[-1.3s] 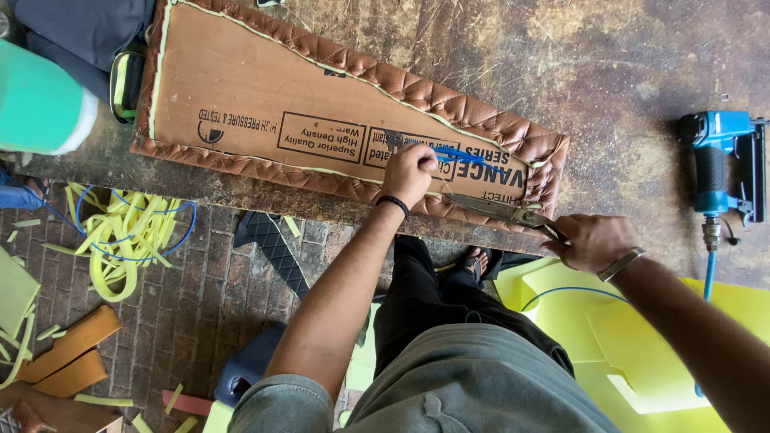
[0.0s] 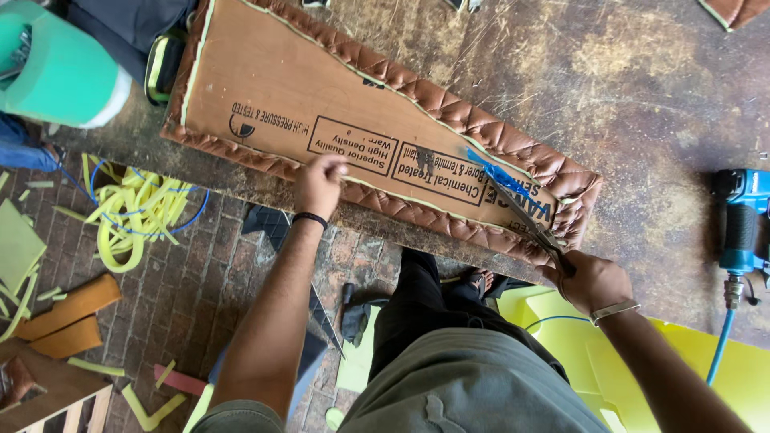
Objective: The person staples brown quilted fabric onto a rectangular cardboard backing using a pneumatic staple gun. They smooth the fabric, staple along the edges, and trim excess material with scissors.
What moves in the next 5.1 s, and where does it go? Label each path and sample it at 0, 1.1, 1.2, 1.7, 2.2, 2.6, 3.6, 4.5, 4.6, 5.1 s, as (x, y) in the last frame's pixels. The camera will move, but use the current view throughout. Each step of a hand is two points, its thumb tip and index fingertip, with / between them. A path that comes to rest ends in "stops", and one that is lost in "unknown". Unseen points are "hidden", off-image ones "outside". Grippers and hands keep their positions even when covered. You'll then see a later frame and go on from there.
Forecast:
brown quilted upholstered panel: (367, 132) (367, 132) (367, 132) (367, 132) (367, 132) (367, 132) (367, 132) (367, 132) (367, 132) (326, 81)
large metal scissors: (541, 238) (443, 171) (463, 131) (450, 5) (450, 5) (450, 5) (372, 36) outside outside outside
blue plastic scrap: (499, 176) (499, 176) (499, 176) (499, 176) (616, 85) (531, 27) outside stops
left hand: (345, 161)/(346, 154) (278, 137)/(278, 125) (227, 144)/(219, 127) (368, 164)/(362, 142) (364, 166)/(358, 141) (317, 107)/(316, 92) (229, 7)/(232, 8) (228, 28)/(197, 1) (268, 78)/(244, 51) (307, 150)/(288, 136)
right hand: (541, 268)/(561, 266) (497, 228)/(516, 222) (500, 192)/(522, 192) (503, 138)/(522, 131) (591, 108)/(593, 117) (542, 66)/(549, 57) (425, 107)/(438, 127) (453, 44)/(479, 46) (465, 56)/(490, 55) (431, 88)/(453, 67)

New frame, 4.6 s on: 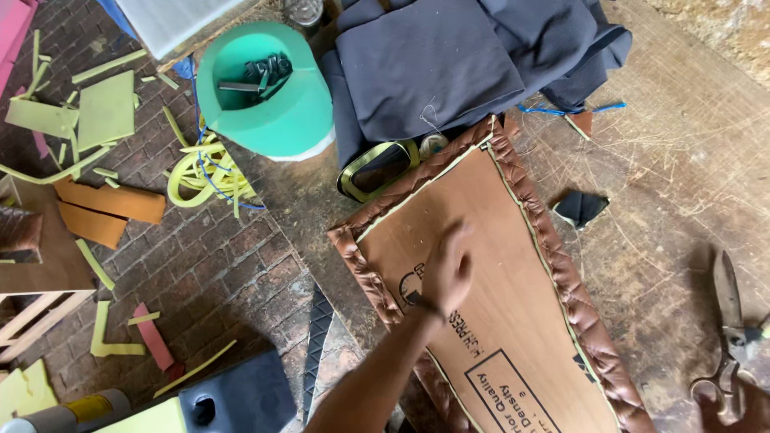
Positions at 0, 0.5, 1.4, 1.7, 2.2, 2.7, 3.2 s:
brown quilted upholstered panel: (493, 331) (523, 330) outside (259, 409) (175, 419) (179, 418) outside
left hand: (465, 253)/(465, 220) (457, 362)/(442, 317) outside/(248, 430) outside outside outside outside
right hand: (667, 356)/(693, 373) (643, 428)/(680, 423) outside (423, 354)/(438, 336) (225, 329)/(253, 318) (222, 364)/(260, 352) (188, 381)/(199, 372)

